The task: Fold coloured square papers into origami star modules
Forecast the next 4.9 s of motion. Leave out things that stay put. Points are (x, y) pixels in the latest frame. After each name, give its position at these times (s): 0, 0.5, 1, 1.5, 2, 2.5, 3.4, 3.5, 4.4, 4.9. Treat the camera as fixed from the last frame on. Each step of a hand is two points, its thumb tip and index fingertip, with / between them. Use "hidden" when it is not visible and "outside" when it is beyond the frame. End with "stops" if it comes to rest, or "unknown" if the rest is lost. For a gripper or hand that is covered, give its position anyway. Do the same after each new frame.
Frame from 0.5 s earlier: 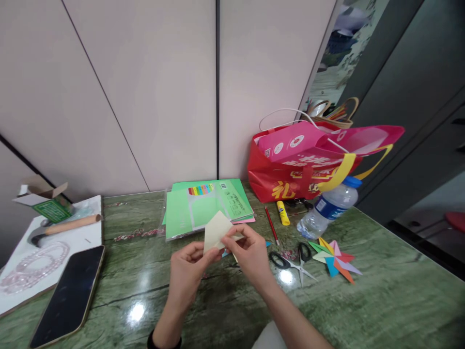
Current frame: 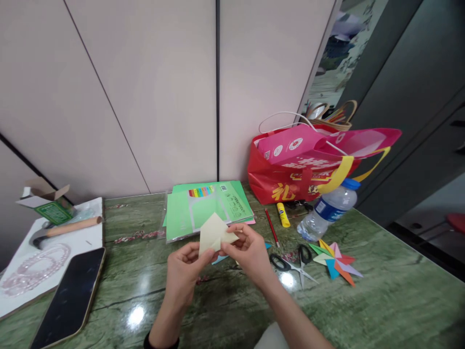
pale yellow origami paper: (214, 234) (220, 242) (224, 256) (216, 253) (213, 253) (218, 262) (214, 273) (217, 269) (217, 263) (217, 268)
left hand: (217, 250)/(214, 245) (215, 254)/(212, 253) (217, 255)/(217, 248) (213, 244)/(212, 246) (211, 246)/(208, 247) (214, 249)/(209, 255) (218, 252)/(212, 257) (218, 252)/(215, 254) (213, 249)/(212, 247) (218, 251)/(216, 249)
right hand: (222, 243)/(228, 234) (243, 225)/(243, 217) (225, 246)/(220, 240) (221, 244)/(215, 243) (221, 247)/(210, 235) (220, 241)/(211, 242) (215, 261)/(213, 254) (217, 257)/(218, 248) (223, 247)/(222, 241) (219, 251)/(221, 245)

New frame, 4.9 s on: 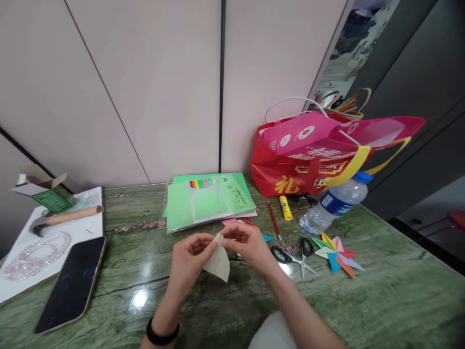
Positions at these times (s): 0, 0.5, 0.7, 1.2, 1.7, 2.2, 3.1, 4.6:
right hand: (220, 243)/(221, 237) (219, 247)/(216, 236) (218, 248)/(216, 237) (217, 246)/(216, 236) (217, 245)/(217, 235) (218, 244)/(216, 235) (218, 244)/(215, 237) (218, 254)/(213, 236)

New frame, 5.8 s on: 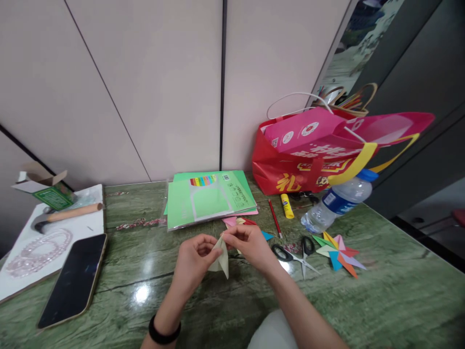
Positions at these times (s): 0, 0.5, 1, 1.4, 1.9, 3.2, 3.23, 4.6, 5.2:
left hand: (224, 252)/(220, 247) (225, 251)/(221, 248) (227, 254)/(222, 250) (228, 254)/(223, 250) (228, 252)/(221, 248) (229, 249)/(223, 250) (229, 248)/(224, 250) (233, 254)/(225, 261) (232, 254)/(224, 261)

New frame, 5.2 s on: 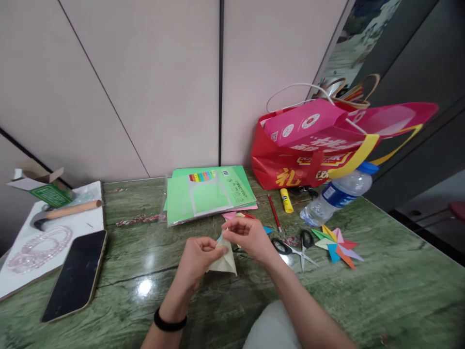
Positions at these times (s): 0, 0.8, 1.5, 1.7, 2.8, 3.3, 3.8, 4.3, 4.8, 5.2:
pale yellow origami paper: (225, 259) (227, 258) (220, 251) (216, 248) (222, 246) (192, 228) (223, 247) (224, 248) (214, 238) (213, 238)
left hand: (231, 248)/(224, 255) (234, 248)/(226, 256) (226, 241)/(220, 248) (223, 238)/(216, 248) (224, 237)/(220, 246) (194, 224)/(190, 230) (228, 238)/(221, 249) (230, 240)/(222, 250) (214, 228)/(214, 231) (212, 227)/(214, 228)
right hand: (222, 234)/(223, 229) (222, 227)/(228, 236) (220, 235)/(223, 234) (220, 242)/(217, 237) (224, 233)/(224, 228) (223, 233)/(223, 229) (223, 231)/(223, 235) (235, 217)/(233, 221) (222, 238)/(219, 231) (219, 246)/(217, 231)

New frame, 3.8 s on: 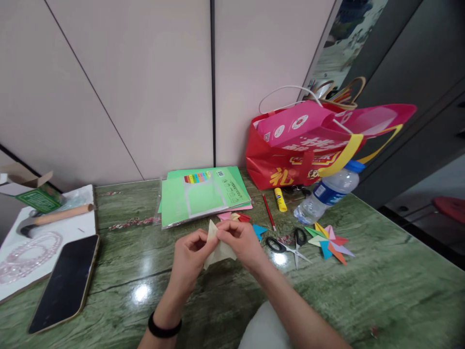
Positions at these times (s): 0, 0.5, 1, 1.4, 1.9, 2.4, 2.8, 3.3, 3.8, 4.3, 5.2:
pale yellow origami paper: (217, 248) (218, 249) (208, 239) (208, 239) (214, 244) (219, 248) (213, 241) (211, 240) (211, 240) (212, 239) (212, 232)
left hand: (222, 239)/(216, 250) (224, 240)/(216, 251) (208, 229)/(208, 232) (206, 228)/(208, 230) (214, 235)/(210, 225) (218, 239)/(212, 240) (211, 233)/(208, 236) (207, 232)/(205, 231) (206, 233)/(206, 227) (211, 237)/(211, 229) (214, 237)/(209, 233)
right hand: (217, 232)/(217, 236) (229, 217)/(227, 221) (217, 239)/(214, 232) (213, 247)/(212, 232) (216, 230)/(217, 227) (214, 242)/(218, 235) (215, 237)/(221, 229) (214, 233)/(217, 235) (213, 237)/(215, 241) (212, 236)/(214, 240) (215, 233)/(214, 234)

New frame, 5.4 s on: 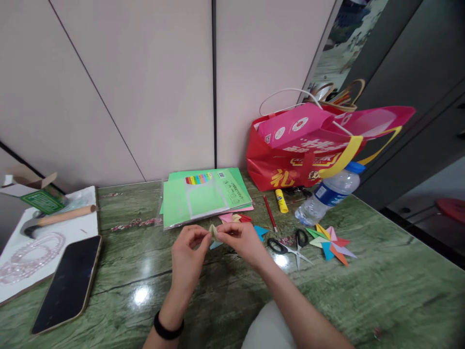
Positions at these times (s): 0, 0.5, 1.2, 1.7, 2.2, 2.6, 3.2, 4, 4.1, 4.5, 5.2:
pale yellow origami paper: (213, 233) (213, 233) (215, 239) (216, 241) (214, 234) (215, 233) (216, 232) (219, 247) (220, 248) (218, 248) (210, 242)
left hand: (213, 236)/(211, 235) (212, 234)/(212, 237) (214, 235)/(212, 235) (214, 236)/(213, 234) (212, 235)/(213, 237) (213, 237)/(215, 237) (213, 236)/(218, 235) (219, 237)/(213, 229) (220, 237)/(216, 233) (222, 239)/(219, 244) (214, 235)/(212, 235)
right hand: (216, 235)/(215, 237) (216, 235)/(215, 237) (217, 237)/(219, 234) (216, 237)/(220, 233) (216, 236)/(218, 234) (217, 233)/(219, 233) (218, 232)/(219, 232) (217, 233)/(218, 232) (218, 232)/(220, 232) (219, 232)/(222, 226) (215, 243)/(212, 239)

